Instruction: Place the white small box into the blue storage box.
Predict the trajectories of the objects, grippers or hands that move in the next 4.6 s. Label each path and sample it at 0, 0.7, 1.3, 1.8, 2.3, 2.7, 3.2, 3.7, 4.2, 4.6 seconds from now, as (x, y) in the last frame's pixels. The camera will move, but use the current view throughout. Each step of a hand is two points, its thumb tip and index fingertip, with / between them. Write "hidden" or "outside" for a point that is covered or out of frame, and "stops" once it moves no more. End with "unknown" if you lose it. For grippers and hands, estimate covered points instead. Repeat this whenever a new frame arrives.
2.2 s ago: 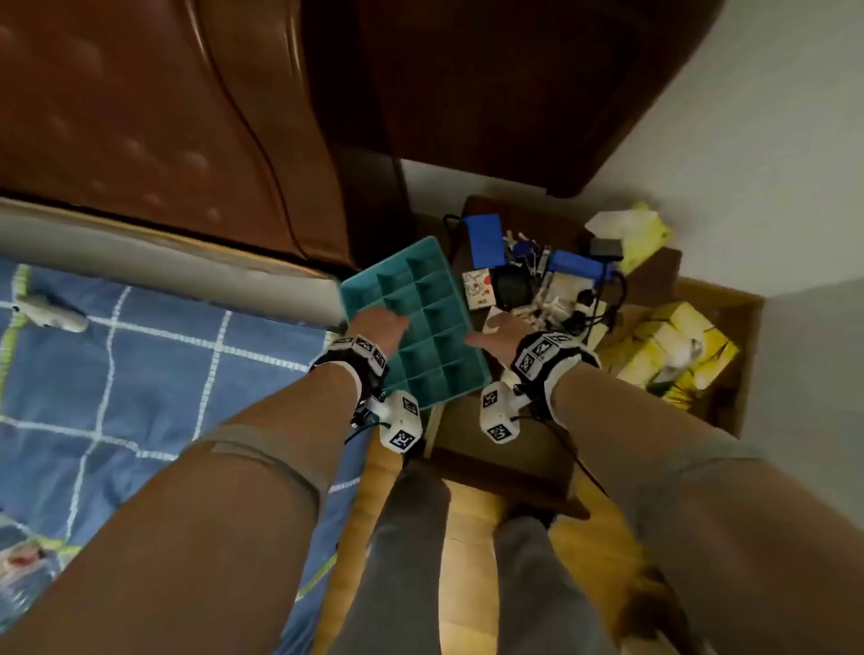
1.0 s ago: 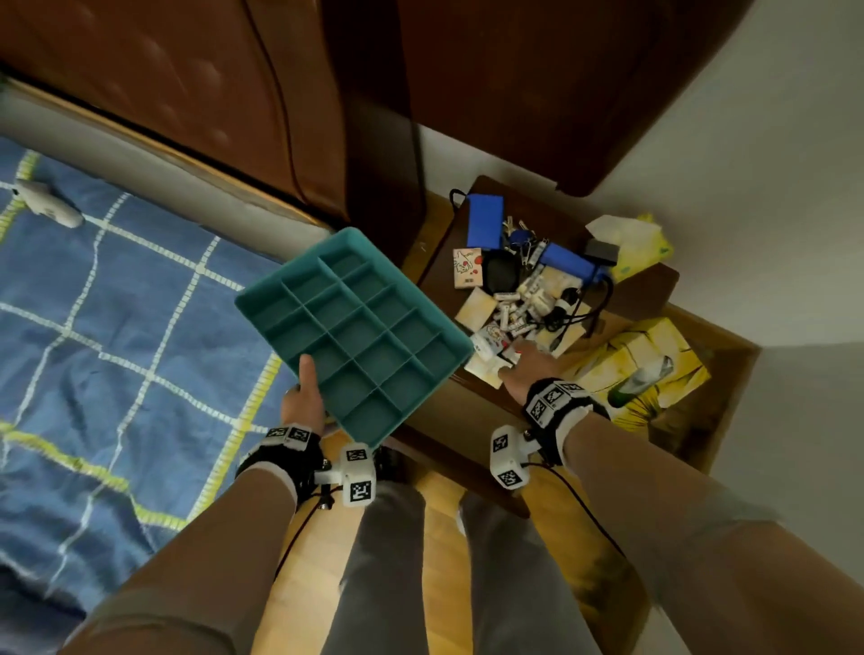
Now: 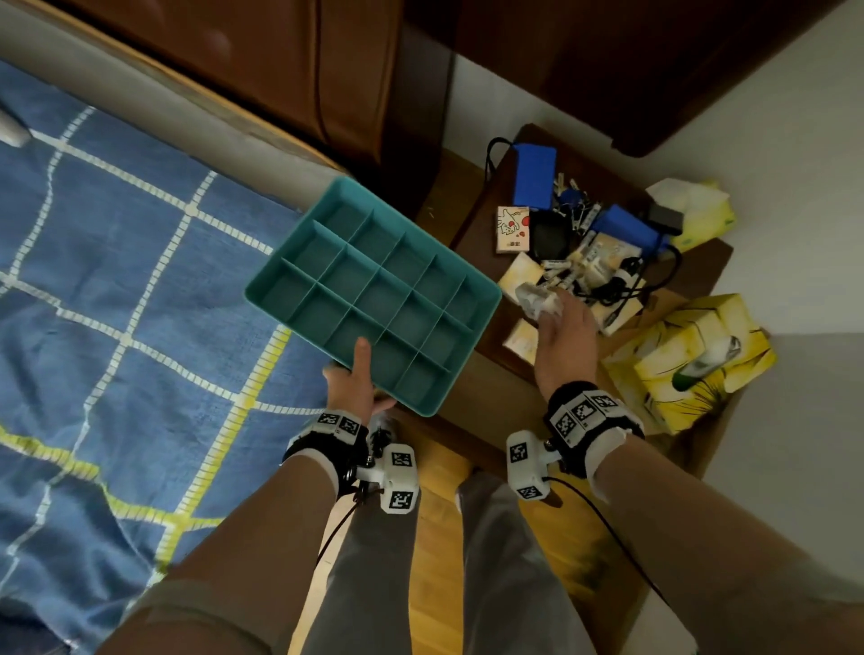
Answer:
teal compartment storage box: (374, 296) (388, 296) (396, 291) (393, 293) (389, 293) (376, 285) (375, 279) stops
small white box with blue print: (537, 301) (490, 307) (494, 300) (490, 297) (485, 294) (481, 291) (481, 284) (482, 285) (481, 284) hidden
small white and yellow box: (522, 340) (522, 343) (522, 346) (493, 305) (482, 303) (465, 308) (465, 303) (465, 303) (465, 302) (464, 296)
small white and yellow box: (520, 275) (520, 275) (520, 275) (520, 275) (520, 275) (514, 276) (518, 286) (500, 239) (506, 246) (496, 268)
small white box with red cartoon: (513, 228) (513, 228) (513, 228) (513, 228) (513, 228) (513, 228) (513, 228) (504, 239) (494, 252) (485, 263)
left hand: (370, 338)/(362, 355) (369, 331)/(364, 354) (387, 332)/(377, 348) (388, 335)/(379, 345) (377, 342)/(372, 355) (348, 329)/(347, 342) (350, 326)/(345, 336) (351, 324)/(344, 334) (351, 324)/(343, 335) (357, 320)/(344, 327)
right hand: (550, 313)/(560, 288) (505, 305)/(527, 293) (524, 362)/(546, 345) (496, 313)/(513, 285) (492, 306)/(485, 307) (517, 281)/(531, 247) (507, 308)/(534, 261) (515, 265)/(504, 216) (511, 273)/(515, 220) (481, 293)/(509, 235)

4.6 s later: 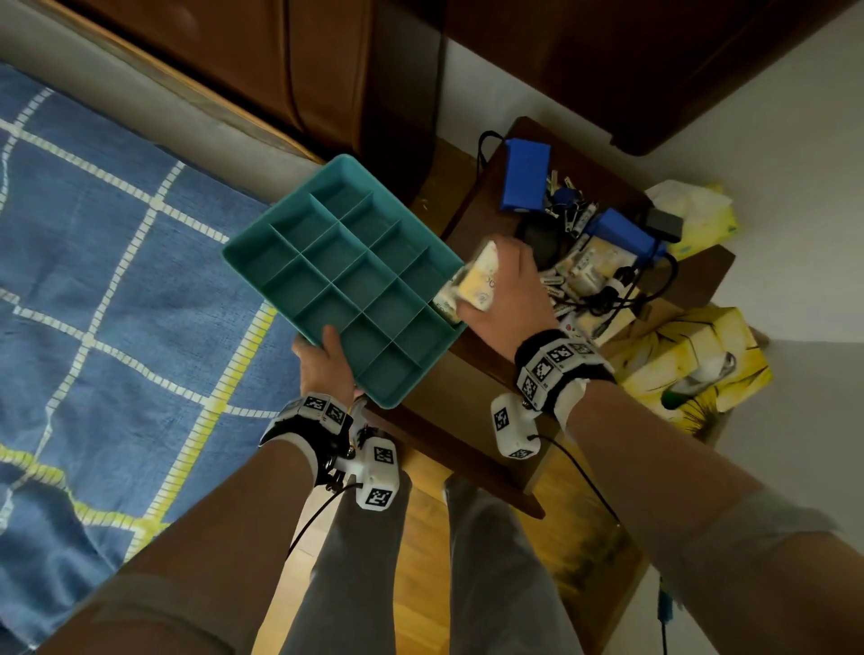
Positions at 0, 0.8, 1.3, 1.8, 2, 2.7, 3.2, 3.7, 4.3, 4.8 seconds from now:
teal compartment storage box: (354, 280) (404, 285) (401, 279) (406, 278) (410, 278) (414, 277) stops
small white and yellow box: (447, 303) hidden hidden hidden hidden hidden (501, 320) stops
small white and yellow box: (478, 277) (451, 359) (436, 356) (435, 360) (459, 346) (449, 349) (457, 344) stops
small white box with red cartoon: (467, 270) (471, 311) (473, 336) (479, 340) stops
left hand: (329, 328)/(317, 334) (382, 322)/(337, 306) (365, 316)/(348, 304) (366, 318)/(359, 316) (376, 310)/(361, 313) (387, 311)/(354, 303) (382, 334)/(361, 318) (383, 320)/(367, 317) (390, 321)/(370, 315) (391, 322)/(373, 319)
right hand: (460, 304)/(493, 243) (447, 309)/(469, 265) (448, 349)/(471, 306) (442, 356)/(460, 334) (468, 344)/(482, 328) (454, 330)/(456, 334) (574, 330)/(645, 294) (574, 306)/(566, 268) (560, 335)/(642, 287) (561, 331)/(627, 289)

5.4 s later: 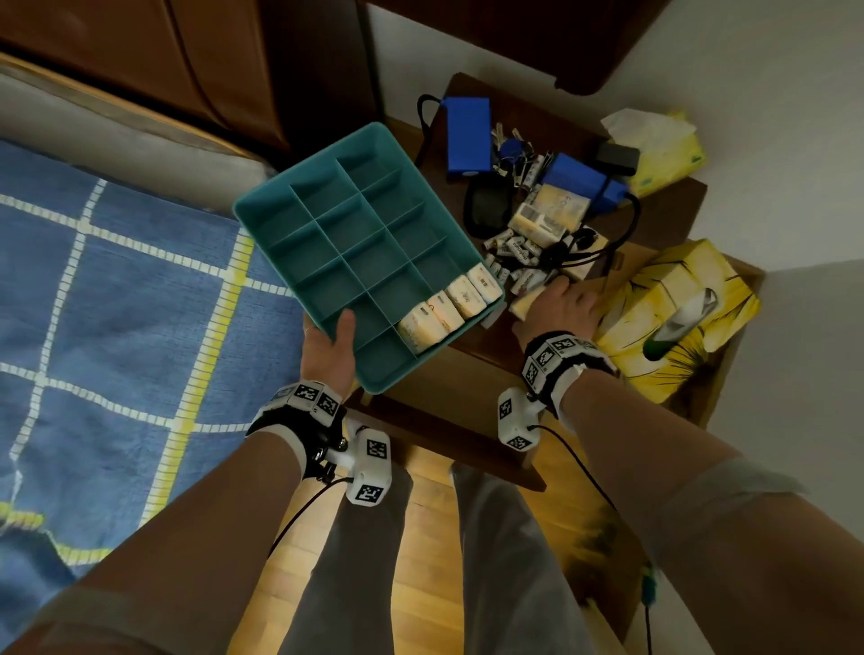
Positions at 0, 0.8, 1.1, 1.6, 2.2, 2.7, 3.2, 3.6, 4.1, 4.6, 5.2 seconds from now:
teal compartment storage box: (369, 255) (371, 255) (369, 258) (369, 261) (367, 265) (367, 265) (371, 267) (371, 268) (370, 265) (371, 268) (375, 281)
small white and yellow box: (466, 296) (464, 293) (465, 294) (464, 297) (463, 299) (463, 298) (467, 301) (465, 303) (466, 301) (469, 299) (472, 312)
small white box with colorful cartoon: (508, 305) (487, 310) (402, 334) (374, 370) (369, 375) (370, 376) (377, 377) (376, 379) (376, 375) (379, 382) (382, 396)
small white and yellow box: (528, 303) (503, 323) (420, 338) (393, 354) (389, 361) (384, 368) (393, 363) (393, 360) (394, 358) (391, 371) (391, 384)
small white and yellow box: (536, 226) (536, 226) (536, 226) (536, 226) (536, 226) (536, 226) (529, 223) (523, 221) (498, 233) (407, 343) (401, 363)
left hand: (346, 311)/(324, 307) (347, 315)/(324, 297) (348, 321)/(321, 300) (346, 326)/(326, 304) (355, 344)/(325, 311) (336, 318)/(317, 312) (339, 318)/(329, 323) (340, 323)/(333, 330) (341, 316)/(338, 324) (340, 329)/(344, 333) (341, 338)/(343, 342)
right hand: (516, 325)/(558, 293) (470, 332)/(527, 303) (399, 349)/(426, 332) (389, 361)/(400, 336) (391, 351)/(410, 334) (388, 361)/(405, 352) (479, 239)/(482, 226) (534, 230)/(533, 200) (494, 251)/(511, 205) (404, 361)/(397, 321) (392, 374)/(392, 354)

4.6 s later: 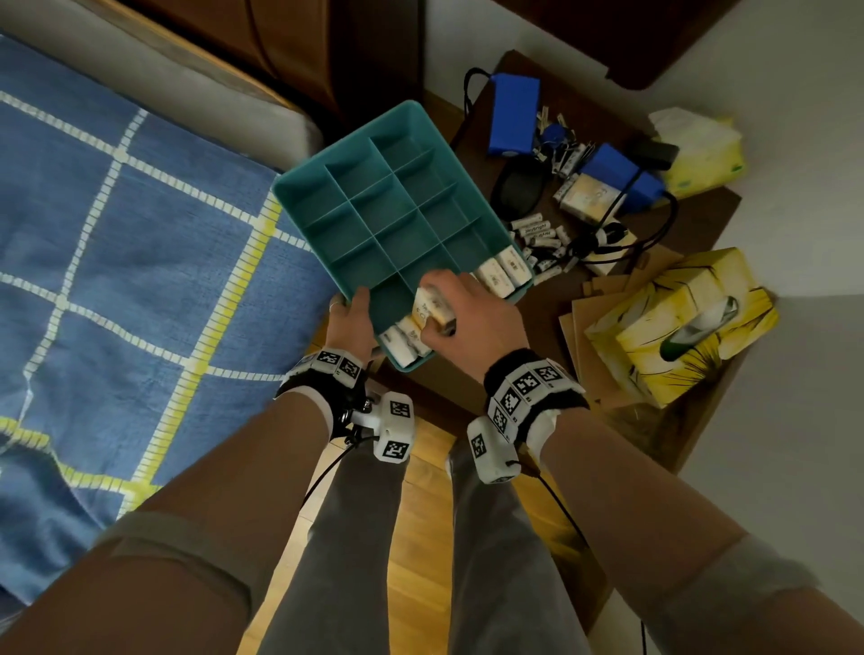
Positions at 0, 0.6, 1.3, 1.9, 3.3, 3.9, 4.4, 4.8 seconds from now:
small white box with colorful cartoon: (398, 346) (400, 359) (414, 357) (427, 342) (417, 349) (407, 350) stops
small white and yellow box: (414, 335) (414, 346) (430, 343) hidden (433, 337) (424, 339) stops
small white and yellow box: (433, 309) (424, 329) (444, 313) (457, 318) (445, 325) stops
small black object with white band: (595, 239) (595, 239) (595, 239) (595, 239) (595, 239) (585, 247) (577, 253) (588, 240)
left hand: (366, 289)/(367, 294) (366, 298)/(365, 303) (406, 349)/(373, 300) (441, 314)/(385, 288) (381, 296)/(369, 285) (389, 292)/(377, 298) (388, 293)/(374, 300) (391, 291)/(371, 295)
right hand: (428, 326)/(425, 287) (413, 339)/(414, 320) (440, 320)/(448, 297) (451, 318)/(461, 296) (417, 334)/(444, 288) (568, 254)/(590, 213) (580, 273)/(596, 245) (594, 270)/(603, 240)

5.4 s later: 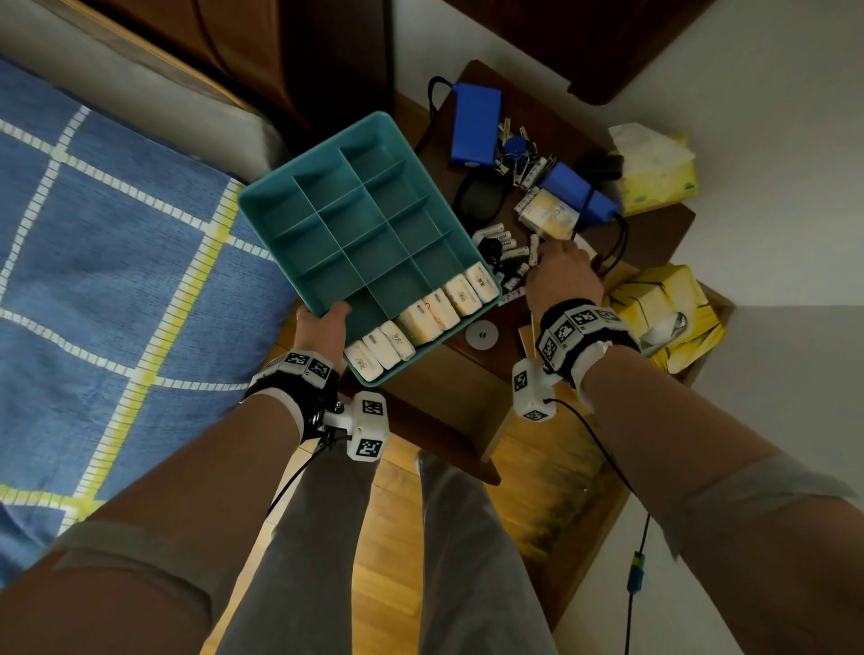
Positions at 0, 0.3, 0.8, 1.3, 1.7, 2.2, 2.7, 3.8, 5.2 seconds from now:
small white box: (583, 247) (587, 239) (564, 235) (541, 232) (538, 230) (538, 236) (539, 243) (355, 308) (341, 315)
small white and yellow box: (549, 215) (549, 215) (549, 215) (533, 213) (528, 221) (527, 228) (523, 230) (341, 318) (333, 318)
left hand: (346, 307)/(328, 305) (347, 307)/(329, 306) (346, 302)/(329, 306) (347, 300)/(329, 306) (345, 297)/(333, 299) (346, 296)/(330, 298) (347, 298)/(332, 299) (330, 295)/(338, 301) (350, 301)/(345, 306)
right hand: (538, 269)/(548, 246) (549, 268)/(578, 246) (564, 273)/(582, 240) (544, 276)/(555, 208) (517, 248)/(562, 216) (543, 240)/(563, 222) (526, 246)/(548, 228) (350, 324)/(357, 301) (379, 296)/(365, 297)

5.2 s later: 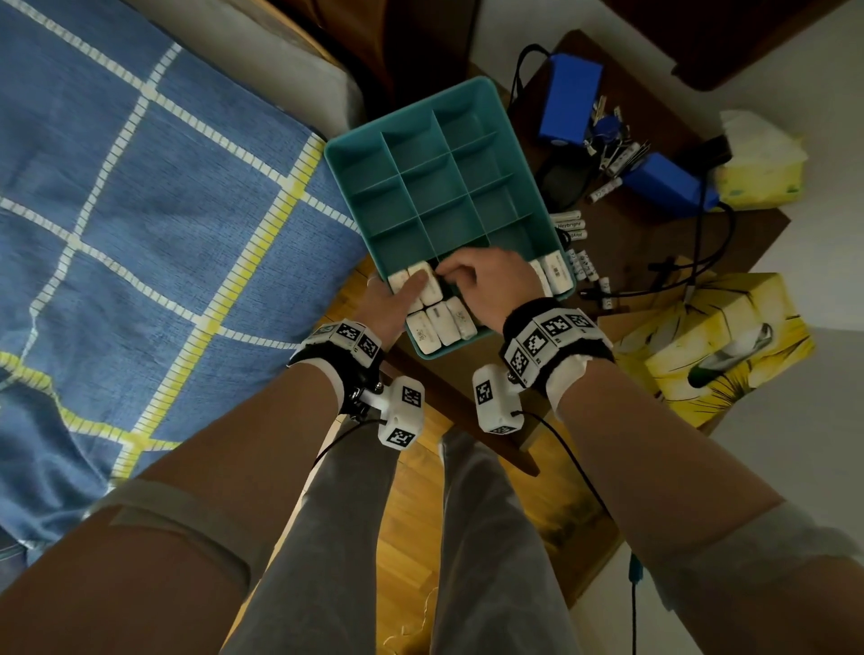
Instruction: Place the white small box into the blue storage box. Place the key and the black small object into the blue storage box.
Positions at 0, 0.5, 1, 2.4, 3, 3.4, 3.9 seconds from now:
teal compartment storage box: (450, 216) (447, 215) (408, 230) (432, 222) (439, 219) stops
small white box with blue print: (556, 271) (548, 269) (509, 295) (508, 313) stops
small white and yellow box: (540, 277) (528, 282) (485, 301) (484, 314) stops
small white and yellow box: hidden (478, 302) (433, 317) stops
small white box with red cartoon: hidden (505, 292) (461, 309) stops
small white box with colorful cartoon: (423, 332) (418, 330) (370, 340) (367, 319) (369, 308) (369, 308) hidden
small white and yellow box: (443, 324) (437, 321) (389, 333) (385, 315) stops
small white and yellow box: (460, 317) (455, 315) (407, 328) (403, 315) stops
small white box: (425, 282) (420, 278) (374, 289) (385, 271) (393, 264) stops
small white and yellow box: (402, 286) (398, 281) (351, 290) (362, 259) (368, 252) stops
small gray round disc: (539, 324) (539, 324) (538, 318) (438, 275) stops
bunch of keys with blue fob: (607, 127) (607, 127) (607, 127) (607, 127) (606, 128) (592, 154) (610, 145)
left hand: (423, 270)/(413, 276) (428, 286)/(407, 275) (376, 296)/(363, 286) (387, 265)/(373, 248) (388, 260)/(382, 245) stops
right hand: (454, 268)/(438, 268) (556, 266)/(568, 235) (527, 323)/(565, 303) (544, 196)/(548, 183) (594, 187)/(626, 148) (592, 179)/(613, 169) (612, 159)/(619, 173)

